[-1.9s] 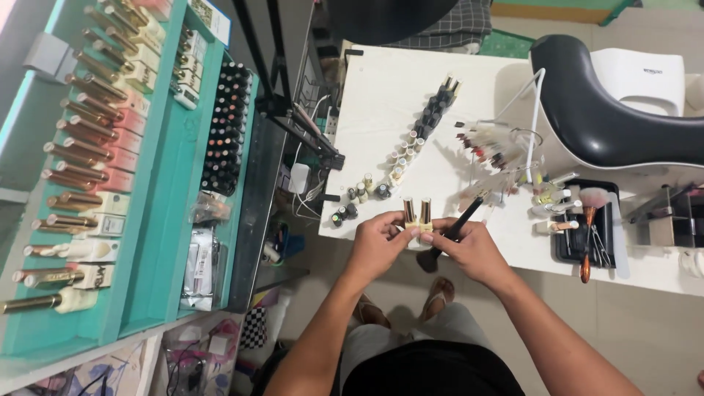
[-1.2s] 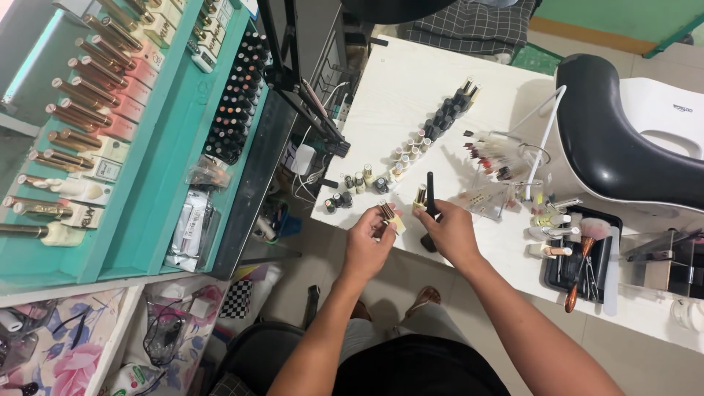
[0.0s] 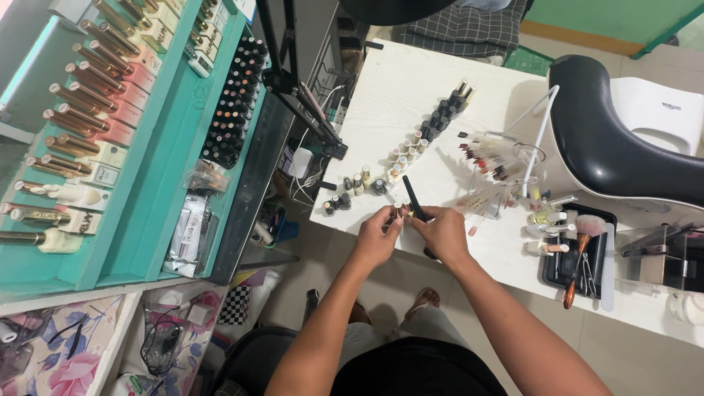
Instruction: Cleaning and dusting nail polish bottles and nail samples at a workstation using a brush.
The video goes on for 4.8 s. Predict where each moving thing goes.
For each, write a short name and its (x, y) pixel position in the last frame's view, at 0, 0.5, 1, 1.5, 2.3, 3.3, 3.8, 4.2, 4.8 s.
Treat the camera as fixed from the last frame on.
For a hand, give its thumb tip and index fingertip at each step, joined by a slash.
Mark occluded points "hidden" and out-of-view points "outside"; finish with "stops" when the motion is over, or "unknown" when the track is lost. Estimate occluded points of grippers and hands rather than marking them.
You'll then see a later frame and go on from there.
black dusting brush: (419, 216) (430, 220) (452, 237) (446, 211) (431, 206) (403, 213) (391, 219) (392, 223) (345, 216)
pale yellow polish bottle with gold cap: (393, 218) (400, 217) (379, 221) (342, 214) (336, 213) (324, 220) (305, 211) (291, 215) (256, 221)
left hand: (400, 221)/(402, 212) (406, 222)/(407, 208) (376, 220)/(383, 211) (339, 215)/(348, 196) (346, 220)/(346, 204) (322, 217)/(326, 200) (303, 208)/(308, 199) (274, 215)/(287, 200) (241, 216)/(256, 198)
right hand: (409, 219)/(415, 212) (420, 225)/(424, 222) (441, 241)/(438, 234) (422, 214)/(415, 209) (401, 208)/(396, 198) (385, 219)/(382, 223) (371, 225)/(373, 223) (372, 224)/(370, 224) (333, 209)/(332, 228)

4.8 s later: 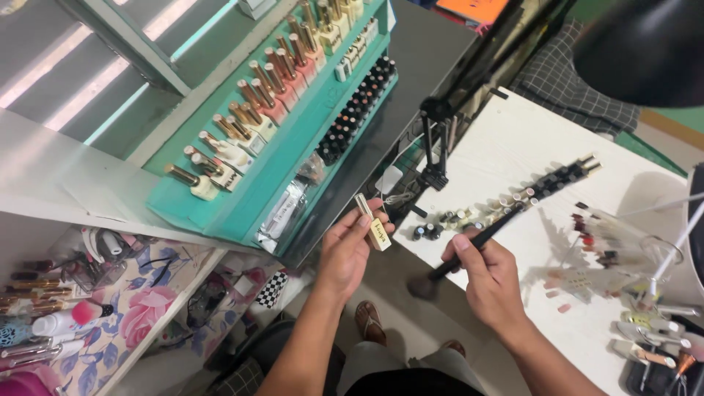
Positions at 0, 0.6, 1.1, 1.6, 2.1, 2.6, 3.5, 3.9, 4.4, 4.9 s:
black dusting brush: (468, 250) (371, 206) (370, 166) (372, 142) (373, 136) (369, 131) (371, 133) (372, 132) (373, 135) (372, 139)
pale yellow polish bottle with gold cap: (374, 224) (326, 164) (339, 121) (337, 82) (340, 75) hidden hidden hidden hidden hidden
left hand: (364, 216)/(379, 203) (333, 174)/(343, 165) (347, 140)/(341, 129) (342, 95)/(334, 83) (343, 81)/(335, 82) (344, 79)/(338, 80) (342, 92)/(334, 84) (344, 98)/(332, 88) stops
right hand: (460, 240)/(448, 256) (354, 191)/(348, 191) (357, 148)/(353, 144) (362, 129)/(358, 124) (362, 125)/(357, 123) (357, 120)/(353, 117) (365, 122)/(359, 119) (364, 121)/(359, 118) (365, 122)/(359, 119) (365, 123)/(357, 128)

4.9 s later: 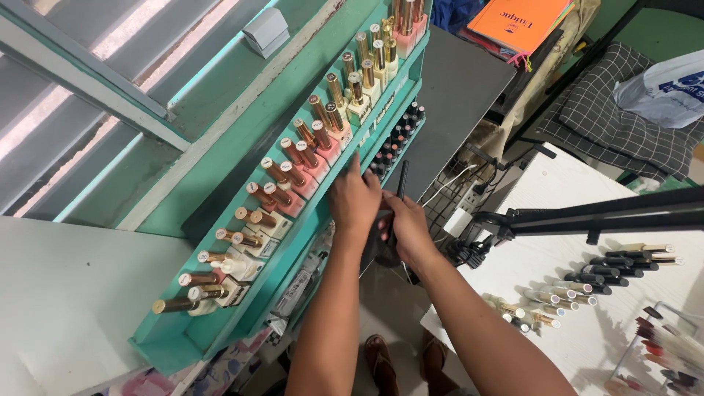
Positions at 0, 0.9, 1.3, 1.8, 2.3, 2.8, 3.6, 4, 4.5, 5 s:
black dusting brush: (396, 212) (486, 355) outside outside outside outside outside outside outside outside
pale yellow polish bottle with gold cap: outside outside outside (545, 385) outside outside outside outside outside outside
left hand: (367, 172)/(354, 153) (450, 359)/(451, 336) outside (555, 394)/(548, 377) outside outside outside outside outside outside
right hand: (389, 194)/(379, 197) (480, 343)/(452, 337) outside outside outside outside outside outside outside outside

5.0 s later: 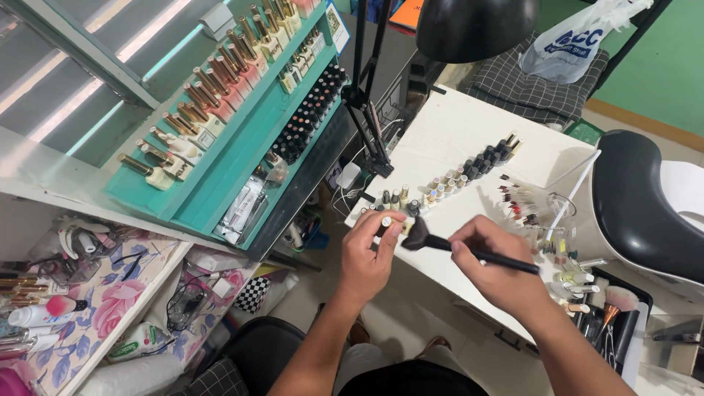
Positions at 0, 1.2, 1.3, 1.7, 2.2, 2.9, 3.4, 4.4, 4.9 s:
black dusting brush: (471, 251) (342, 229) (335, 228) (313, 190) (319, 143) (313, 124) (307, 105) (319, 128) (367, 196)
pale yellow polish bottle with gold cap: (397, 224) (292, 206) (287, 199) (282, 177) (283, 108) (290, 94) (289, 92) stops
left hand: (397, 222)/(399, 215) (271, 194)/(290, 195) (269, 189)/(290, 187) (290, 184)/(296, 188) (291, 119)/(281, 106) (295, 99)/(286, 94) (295, 99)/(287, 102) (301, 132)/(296, 121) (331, 187)/(329, 166)
right hand: (454, 247)/(459, 245) (312, 230)/(316, 225) (305, 224)/(312, 212) (296, 200)/(301, 181) (310, 134)/(308, 133) (303, 122)/(305, 114) (301, 104)/(302, 94) (313, 124)/(317, 121) (351, 191)/(350, 186)

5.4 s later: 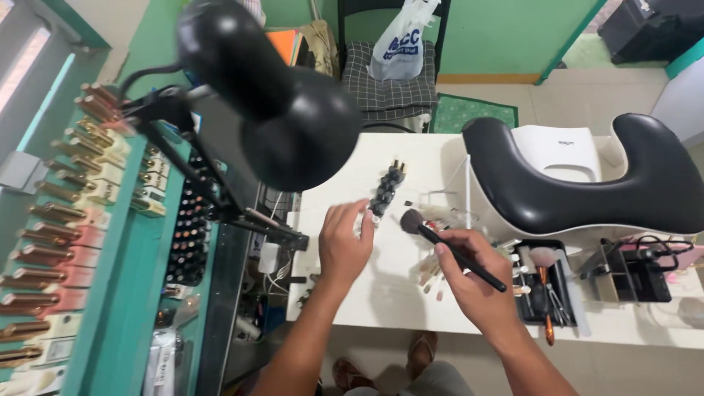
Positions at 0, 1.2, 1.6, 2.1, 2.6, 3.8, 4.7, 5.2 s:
black dusting brush: (453, 251) (496, 212) (462, 224) (402, 263) (343, 270) (311, 284) (271, 298) (263, 316)
pale yellow polish bottle with gold cap: (394, 167) (389, 142) (363, 201) (306, 264) (260, 300) (231, 315) (194, 329) (186, 331)
left hand: (368, 213)/(365, 201) (387, 144)/(384, 135) (360, 202)/(358, 193) (298, 260)/(294, 252) (257, 303)/(254, 288) (213, 316)/(212, 312) (163, 328)/(171, 332) (148, 341)/(162, 319)
right hand: (438, 247)/(443, 236) (481, 210)/(479, 201) (445, 227)/(441, 212) (382, 263)/(384, 254) (328, 278)/(330, 268) (287, 293)/(290, 283) (257, 303)/(263, 296) (234, 297)/(246, 310)

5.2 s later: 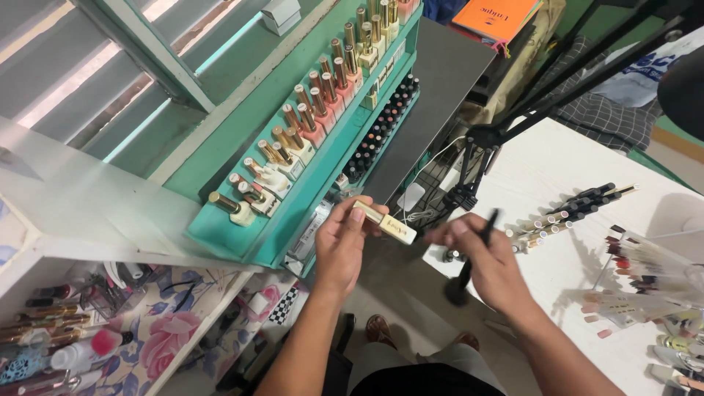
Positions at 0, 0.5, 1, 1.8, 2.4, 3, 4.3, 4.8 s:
black dusting brush: (473, 257) (418, 256) (405, 210) (392, 162) (385, 147) (385, 145) (385, 135) (384, 136)
pale yellow polish bottle with gold cap: (387, 223) (384, 200) (375, 158) (359, 120) hidden hidden hidden hidden
left hand: (357, 210)/(368, 199) (372, 207)/(373, 198) (380, 168)/(372, 162) (361, 116)/(350, 116) (359, 113)/(345, 118) (358, 119)/(352, 118) (362, 123)/(353, 116) (362, 124)/(355, 121)
right hand: (460, 224)/(449, 240) (403, 219)/(399, 232) (389, 178)/(380, 176) (380, 141)/(376, 133) (375, 132)/(369, 122) (374, 132)/(363, 119) stops

